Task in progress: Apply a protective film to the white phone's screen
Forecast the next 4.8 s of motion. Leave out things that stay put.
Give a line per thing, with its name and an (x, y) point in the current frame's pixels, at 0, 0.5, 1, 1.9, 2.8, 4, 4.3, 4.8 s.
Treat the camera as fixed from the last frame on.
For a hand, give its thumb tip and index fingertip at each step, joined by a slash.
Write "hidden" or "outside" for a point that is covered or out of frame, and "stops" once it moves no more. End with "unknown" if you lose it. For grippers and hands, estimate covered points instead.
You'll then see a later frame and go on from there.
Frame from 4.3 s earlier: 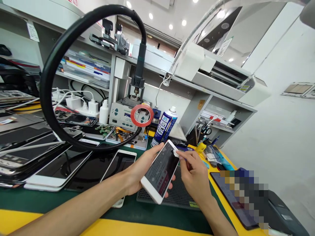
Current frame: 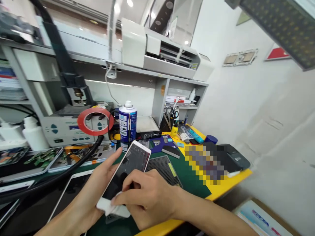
white phone: (125, 176) (128, 178) (131, 180) (123, 171) (123, 175) (129, 175) (129, 175) (134, 169)
small white wipe: (111, 206) (127, 176) (148, 146) hidden (184, 160) stops
right hand: (130, 199)/(112, 204) (136, 174)/(124, 173) (157, 148)/(146, 145) (180, 156)/(174, 156) (145, 185)/(138, 183) unknown

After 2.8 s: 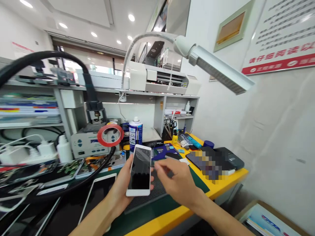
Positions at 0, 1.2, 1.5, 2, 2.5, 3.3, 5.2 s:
white phone: (140, 170) (144, 171) (144, 171) (148, 166) (151, 177) (151, 184) hidden
small white wipe: (184, 161) (184, 161) (184, 161) (184, 161) (184, 161) (187, 161) (159, 185)
left hand: (141, 154)/(152, 159) (143, 155)/(154, 163) (142, 154)/(155, 163) (140, 152)/(154, 152) (130, 148)/(133, 151) (141, 166)/(143, 164) unknown

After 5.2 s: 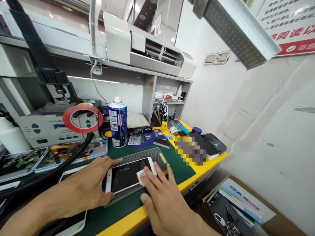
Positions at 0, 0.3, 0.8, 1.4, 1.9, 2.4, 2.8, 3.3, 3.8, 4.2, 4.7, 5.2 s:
white phone: hidden (129, 175) (129, 176) (131, 173) (132, 175) (131, 177) (131, 177) (130, 176) (130, 176) (130, 176) (140, 172) (140, 171)
small white wipe: (141, 177) (144, 173) (148, 170) (117, 169) (101, 187) (123, 185) (151, 172) (141, 162) (104, 185) (128, 183) (154, 172) (149, 158)
right hand: (144, 198)/(138, 176) (141, 197)/(141, 172) (148, 189)/(146, 168) (113, 190)/(120, 165) (87, 224)/(100, 184) (119, 217)/(120, 184) (152, 193)/(149, 171) (137, 180)/(140, 161) (94, 217)/(103, 182) (126, 214)/(124, 183) (154, 185)/(150, 170) (145, 174)/(146, 157)

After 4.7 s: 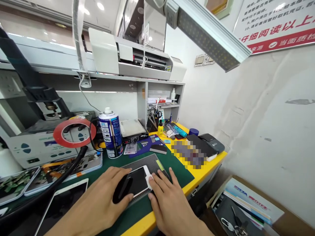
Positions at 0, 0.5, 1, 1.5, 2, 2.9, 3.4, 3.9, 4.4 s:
white phone: (134, 184) (134, 183) (131, 184) (128, 187) (128, 188) (121, 156) (110, 174) (117, 182) (112, 184)
small white wipe: (149, 182) (143, 167) (106, 183) (99, 210) (146, 178) (137, 150) (126, 176) (138, 152) (135, 148)
left hand: (129, 191)/(132, 170) (128, 196)/(133, 169) (106, 168)/(116, 160) (110, 177)/(120, 171) (116, 208)/(124, 172) (97, 161)/(91, 142) (102, 154)/(115, 156) (113, 157)/(136, 166) (112, 158)/(134, 164)
right hand: (150, 196)/(145, 180) (140, 185)/(141, 166) (91, 212)/(104, 180) outside/(96, 207) (151, 187)/(143, 175) (134, 154)/(134, 158) (119, 181)/(129, 175) (132, 148)/(142, 151) (133, 147)/(136, 151)

